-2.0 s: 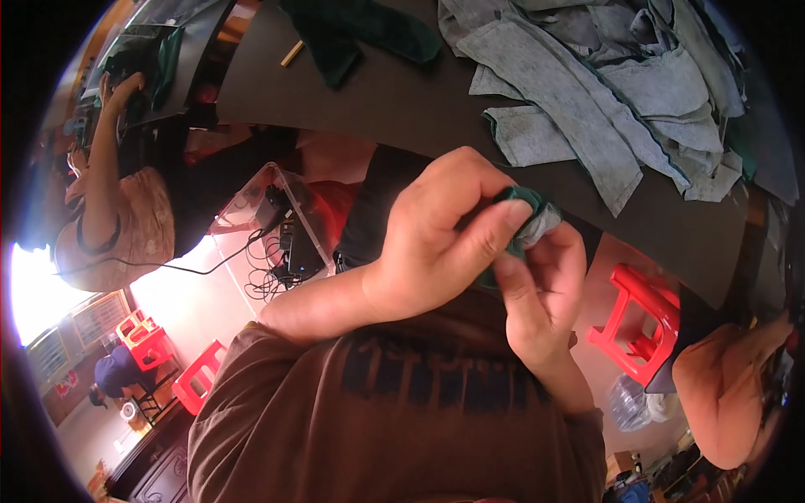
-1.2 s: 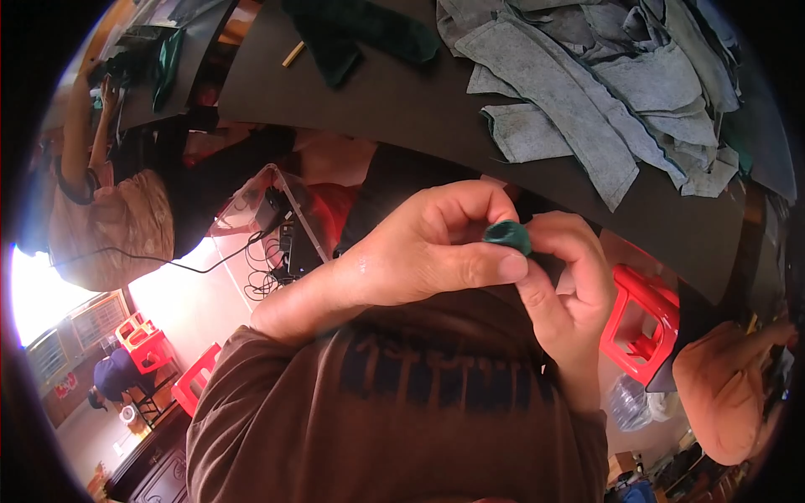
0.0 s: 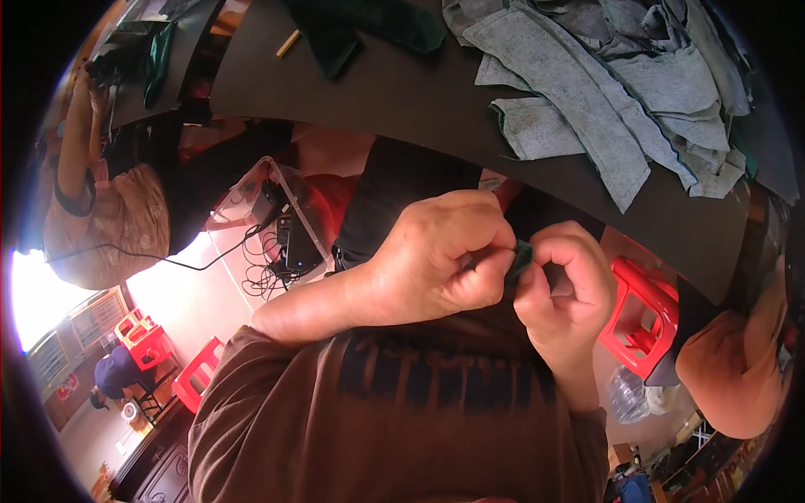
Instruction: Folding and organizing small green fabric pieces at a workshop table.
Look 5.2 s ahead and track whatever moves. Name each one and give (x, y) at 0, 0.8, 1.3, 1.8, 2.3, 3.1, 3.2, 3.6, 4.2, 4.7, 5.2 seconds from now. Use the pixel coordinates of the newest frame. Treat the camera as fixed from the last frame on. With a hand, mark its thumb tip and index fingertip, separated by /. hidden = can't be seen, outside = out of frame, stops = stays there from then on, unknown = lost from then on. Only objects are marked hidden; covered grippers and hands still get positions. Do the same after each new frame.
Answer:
dark green velvet fabric sleeve: (518, 260) (506, 274) (522, 255) (400, 122) (343, 28) stops
green fabric sleeve with grey backing: (572, 97) (572, 97) (572, 97) (572, 97) (572, 97) (576, 92) (582, 95) (598, 138) (672, 213) (621, 260) (586, 176)
left hand: (494, 257)/(496, 253) (503, 250)/(490, 256) (521, 296)/(527, 240) (317, 75)/(321, 35) (300, 36)/(280, 4) (558, 160)/(593, 137) (560, 159)/(595, 139) (564, 138)/(590, 125) (551, 128)/(586, 66) (601, 276)/(616, 226) (555, 248)/(526, 230)
right hand: (518, 268)/(537, 260) (525, 279)/(536, 273) (541, 265)/(546, 248) (464, 205)/(471, 174) (567, 482)/(685, 450) outside outside (636, 437)/(702, 416) (756, 265)/(742, 220) (653, 252)/(638, 230) (634, 253)/(637, 225)

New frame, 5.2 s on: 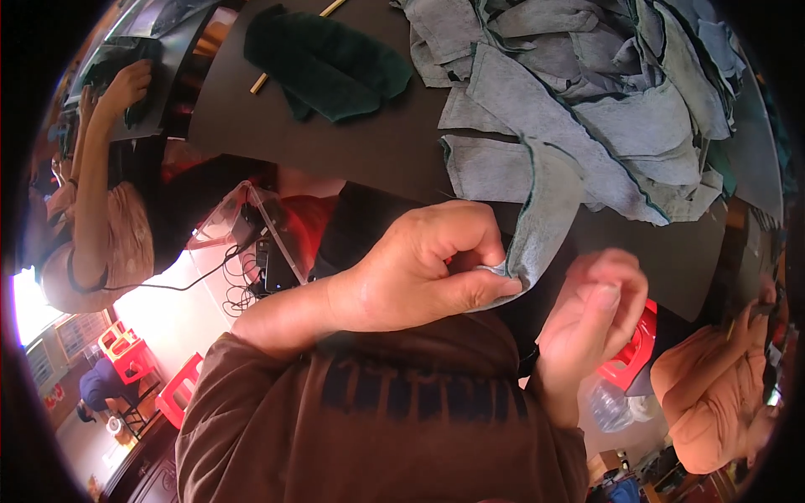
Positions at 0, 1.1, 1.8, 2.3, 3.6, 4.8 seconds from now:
green fabric sleeve with grey backing: (543, 220) (519, 227) (575, 267) (554, 218) (495, 271) (470, 265)
left hand: (511, 289)/(483, 272) (470, 284)/(484, 279) (489, 337)/(544, 248) (486, 320)/(514, 229) (480, 266)/(508, 266) (487, 292)/(509, 281)
right hand: (591, 291)/(597, 262) (512, 275)/(520, 281) (535, 281)/(539, 251) (504, 270)/(508, 247) (482, 318)/(510, 216) (499, 305)/(502, 256)

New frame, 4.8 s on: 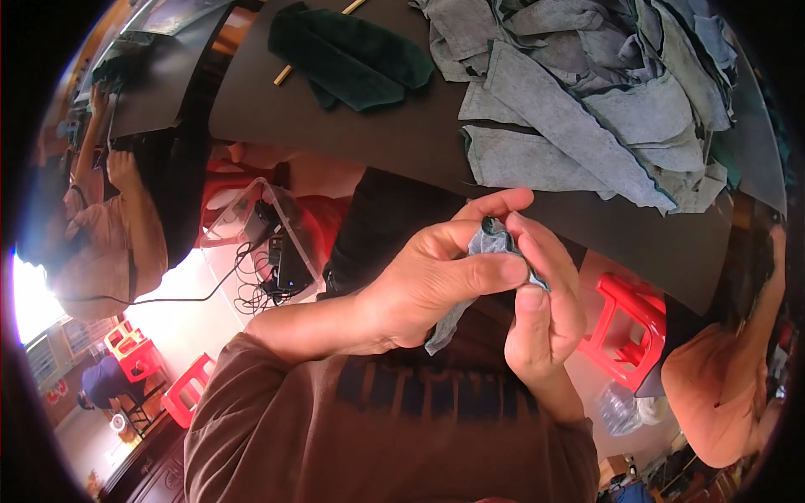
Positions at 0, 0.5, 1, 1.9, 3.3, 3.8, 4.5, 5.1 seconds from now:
green fabric sleeve with grey backing: (493, 244) (486, 254) (491, 273) (515, 273) (505, 283) (517, 297) (519, 298) (528, 288)
left hand: (510, 271)/(530, 261) (502, 299)/(526, 270) (498, 324)/(512, 299) (498, 261)/(514, 251) (511, 292)/(510, 281) (493, 306)/(508, 279) (509, 301)/(514, 276) (495, 267)/(523, 251)
right hand: (520, 287)/(522, 238) (528, 287)/(523, 217) (516, 283)/(510, 241) (514, 293)/(535, 283) (506, 302)/(531, 294) (519, 297)/(548, 287) (524, 308)/(547, 286) (535, 285)/(528, 258)

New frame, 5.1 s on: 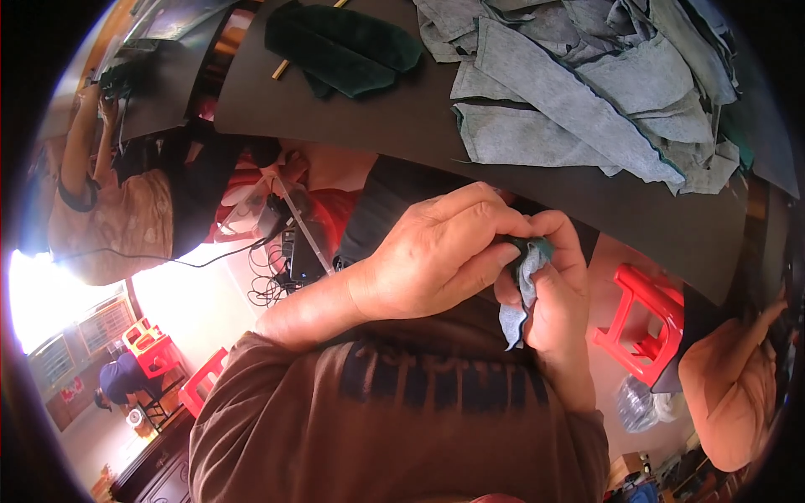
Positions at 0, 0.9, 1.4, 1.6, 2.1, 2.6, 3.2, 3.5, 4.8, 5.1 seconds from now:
green fabric sleeve with grey backing: (528, 267) (515, 252) (538, 251) (556, 282) (579, 225) (548, 214) (536, 243) (525, 238) (506, 257) (508, 279)
left hand: (494, 246)/(521, 227) (487, 226)/(486, 200) (472, 260)/(517, 248) (466, 261)/(529, 237) (503, 327)/(559, 253) (508, 213)/(525, 236) (500, 258)/(525, 266) (500, 229)/(509, 253) (473, 269)/(534, 264) (494, 319)/(529, 301)
right hand: (536, 264)/(528, 236) (550, 243)/(541, 237) (575, 224)/(560, 212) (633, 246)/(574, 200) (607, 250)/(522, 193) (546, 239)/(527, 160) (545, 244)/(479, 202) (530, 257)/(517, 170) (508, 316)/(542, 182) (493, 314)/(514, 185)

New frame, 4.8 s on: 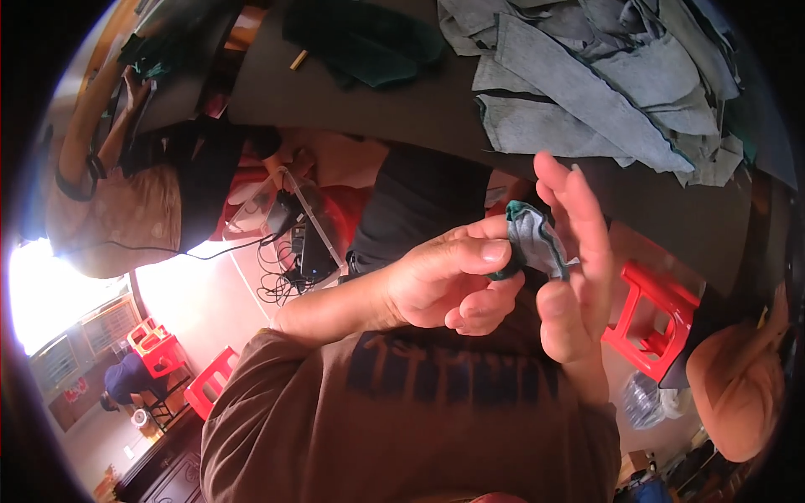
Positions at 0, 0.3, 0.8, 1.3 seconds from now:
green fabric sleeve with grey backing: (531, 241) (533, 263) (516, 282) (482, 308)
left hand: (502, 252)/(556, 250) (521, 303)/(552, 286) (518, 304)/(533, 293) (471, 319)/(481, 304)
right hand: (537, 299)/(564, 169) (522, 297)/(537, 171) (522, 307)/(507, 240) (488, 316)/(494, 291)

